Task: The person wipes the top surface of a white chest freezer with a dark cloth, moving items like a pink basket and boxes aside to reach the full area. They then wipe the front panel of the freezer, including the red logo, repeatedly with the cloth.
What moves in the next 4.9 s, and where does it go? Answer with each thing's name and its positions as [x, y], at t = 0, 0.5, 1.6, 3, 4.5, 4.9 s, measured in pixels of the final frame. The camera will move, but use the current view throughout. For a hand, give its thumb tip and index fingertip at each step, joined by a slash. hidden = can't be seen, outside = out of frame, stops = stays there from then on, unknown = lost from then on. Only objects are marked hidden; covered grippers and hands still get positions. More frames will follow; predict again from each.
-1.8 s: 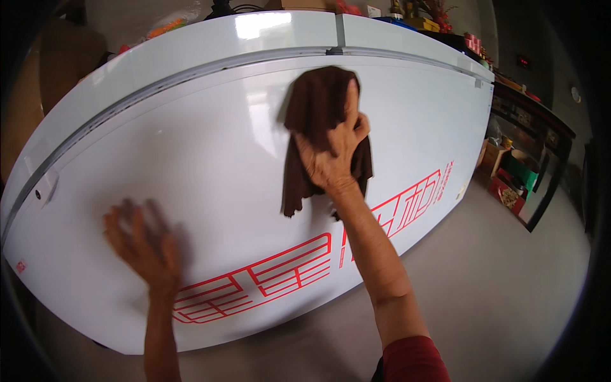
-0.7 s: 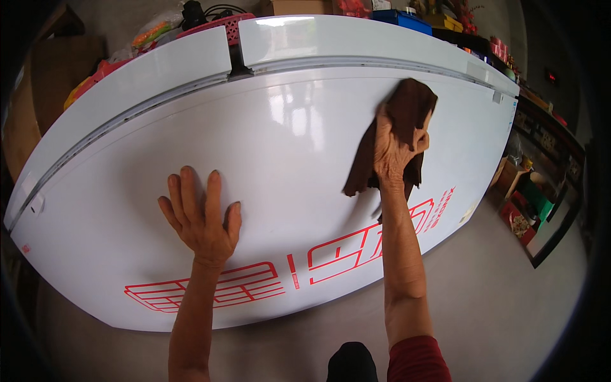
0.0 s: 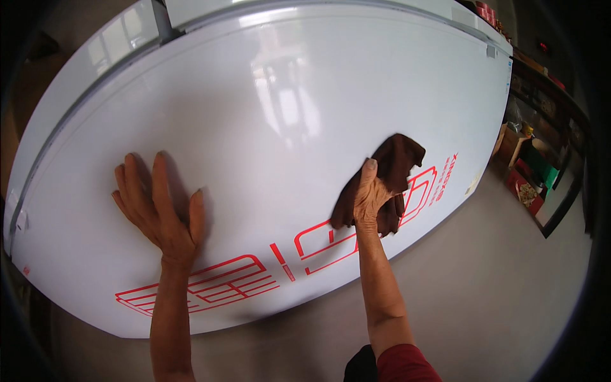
dark brown cloth: [387, 177] [272, 254] [266, 269] [249, 299] [331, 275] [318, 287]
left hand: [190, 190]/[159, 158] [215, 285]/[188, 266] [216, 299]/[187, 282] [221, 307]/[220, 301] [237, 348]/[236, 335] [240, 352]/[240, 342]
right hand: [369, 160]/[393, 149] [239, 262]/[252, 240] [258, 276]/[261, 261] [254, 297]/[253, 290] [330, 273]/[336, 269] [320, 285]/[316, 285]

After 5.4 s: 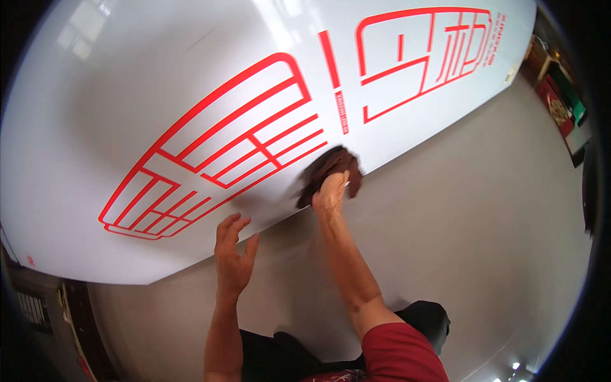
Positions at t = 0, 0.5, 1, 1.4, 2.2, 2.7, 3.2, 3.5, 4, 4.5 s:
dark brown cloth: [330, 170] [248, 197] [349, 126] [242, 186] [287, 195] [354, 121] [360, 110] [394, 133] [393, 134] [432, 90]
left hand: [256, 237]/[248, 220] [237, 241]/[217, 223] [207, 191]/[175, 173] [157, 193]/[131, 169] [150, 189]/[121, 171] [150, 195]/[118, 178] [329, 105]/[353, 66] [312, 105]/[339, 72] [296, 111]/[318, 74] [295, 113]/[309, 80]
right hand: [348, 157]/[335, 156] [226, 215]/[218, 206] [331, 133]/[341, 119] [228, 204]/[220, 185] [283, 207]/[263, 212] [348, 123]/[372, 100] [343, 118]/[353, 116] [392, 124]/[402, 122] [373, 134]/[375, 132] [426, 92]/[440, 101]

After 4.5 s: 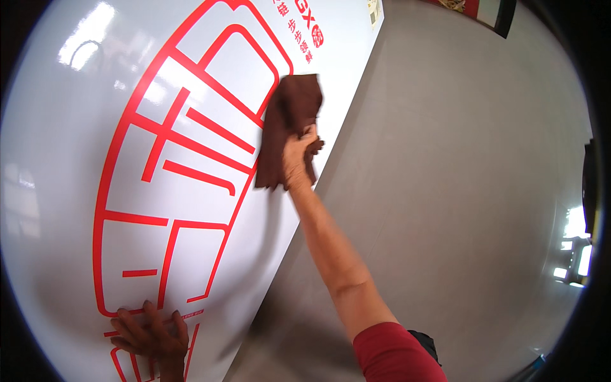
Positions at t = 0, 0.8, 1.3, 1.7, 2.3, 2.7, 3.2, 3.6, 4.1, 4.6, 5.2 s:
dark brown cloth: [289, 124] [243, 126] [219, 167] [189, 146] [86, 98] hidden hidden hidden [77, 122] [175, 33] hidden
left hand: [164, 314]/[143, 302] [175, 316]/[152, 305] [179, 316]/[161, 310] [185, 311]/[168, 302] [187, 310]/[169, 297] [188, 304]/[172, 299] [185, 313]/[173, 305] [198, 310]/[187, 307] [158, 298]/[121, 290] [127, 209]/[74, 206] [145, 200]/[101, 196]
right hand: [282, 135]/[308, 126] [213, 155]/[218, 116] [200, 208]/[193, 193] [159, 219]/[143, 177] [85, 170]/[85, 153] unknown

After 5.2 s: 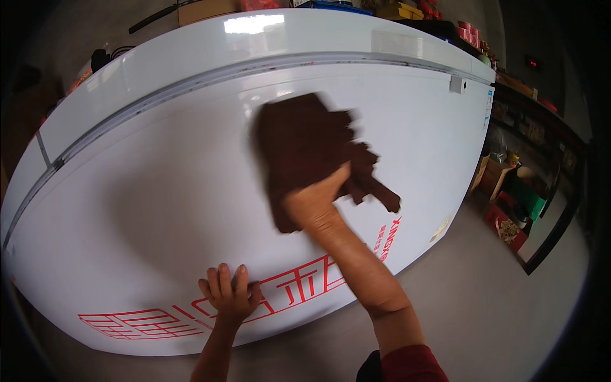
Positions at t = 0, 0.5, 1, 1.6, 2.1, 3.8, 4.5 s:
dark brown cloth: [313, 153] [368, 120] [337, 138] [316, 221] [373, 200] [175, 234] [178, 294]
left hand: [251, 282]/[239, 268] [242, 290]/[220, 273] [237, 288]/[225, 273] [226, 305]/[206, 295] [238, 311]/[209, 295] [207, 336]/[202, 332] [198, 339]/[193, 337]
right hand: [277, 156]/[281, 139] [362, 112]/[382, 92] [321, 129]/[344, 111] [301, 212]/[310, 196] [358, 191]/[366, 187] [176, 238]/[178, 236] [179, 300]/[181, 299]

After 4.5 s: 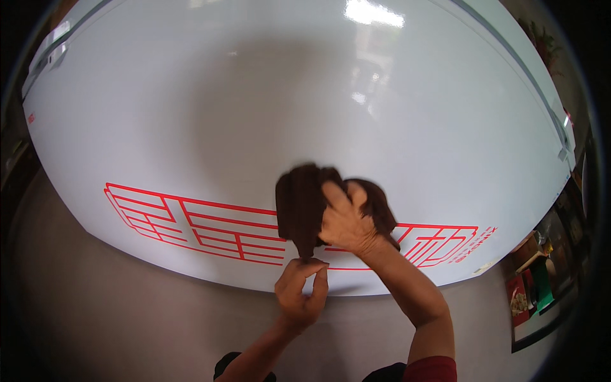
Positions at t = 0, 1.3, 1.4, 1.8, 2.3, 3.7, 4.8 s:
dark brown cloth: [323, 205] [328, 230] [330, 228] [319, 217] [262, 195] [368, 227] [329, 109]
left hand: [322, 269]/[322, 265] [324, 278]/[324, 276] [324, 279]/[324, 276] [325, 278]/[321, 273] [323, 274]/[320, 269] [333, 272]/[335, 273] [359, 122]/[322, 76]
right hand: [319, 214]/[321, 213] [326, 233]/[325, 236] [326, 231]/[324, 231] [323, 215]/[320, 213] [266, 189]/[248, 180] [365, 223]/[358, 215] [393, 254]/[399, 239]

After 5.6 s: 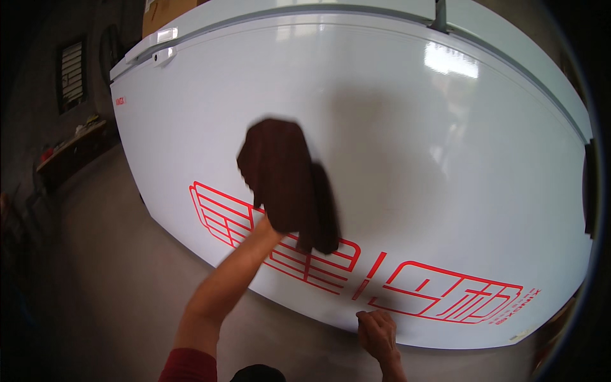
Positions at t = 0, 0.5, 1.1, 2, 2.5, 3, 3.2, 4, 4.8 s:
dark brown cloth: [288, 183] [270, 154] [289, 259] [472, 197] [454, 225] [537, 141] [525, 186] [511, 239] [526, 240]
left hand: [300, 198]/[293, 173] [288, 156]/[278, 126] [311, 265]/[302, 243] [494, 189]/[498, 152] [451, 232]/[467, 200] [528, 153]/[542, 125] [517, 199]/[530, 172] [494, 251]/[513, 228] [514, 265]/[514, 245]
right hand: [363, 323]/[362, 317] [353, 329]/[349, 325] [354, 334]/[351, 330] [430, 323]/[441, 310] [438, 256]/[459, 229] [551, 164]/[557, 131] [534, 213]/[547, 182] [507, 255]/[524, 227] [529, 264]/[546, 243]

